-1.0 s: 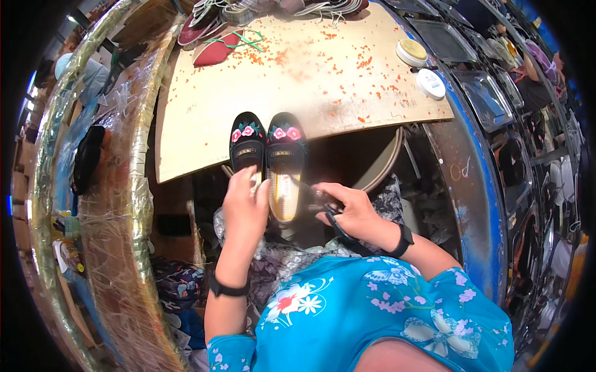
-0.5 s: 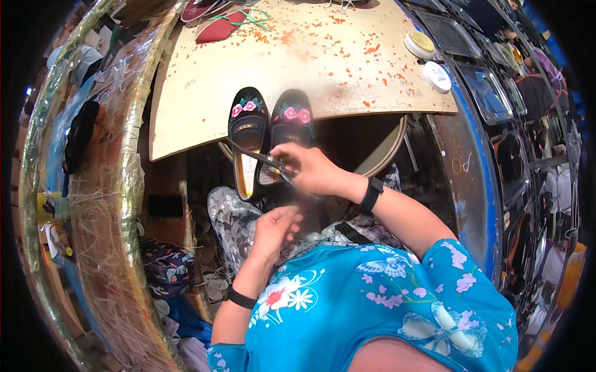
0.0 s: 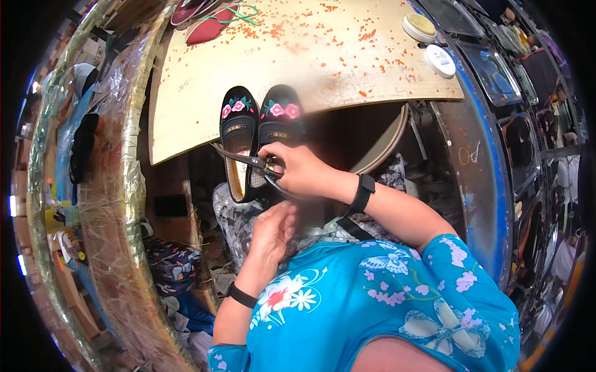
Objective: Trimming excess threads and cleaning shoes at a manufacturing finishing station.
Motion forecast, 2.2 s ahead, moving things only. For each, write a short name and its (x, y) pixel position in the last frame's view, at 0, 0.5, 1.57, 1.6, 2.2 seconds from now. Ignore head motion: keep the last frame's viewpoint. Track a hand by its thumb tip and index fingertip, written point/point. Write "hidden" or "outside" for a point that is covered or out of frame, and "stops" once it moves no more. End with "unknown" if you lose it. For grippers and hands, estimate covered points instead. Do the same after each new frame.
black metal scissors: (255, 164) (254, 164) (258, 168) (259, 166) (382, 139)
left hand: (284, 203)/(289, 205) (283, 207)/(285, 211) (241, 218)/(249, 221) (242, 215)/(250, 215) (285, 207)/(266, 164)
right hand: (281, 176)/(263, 155) (280, 177)/(263, 155) (288, 182)/(270, 160) (290, 180)/(275, 156) (368, 162)/(378, 130)

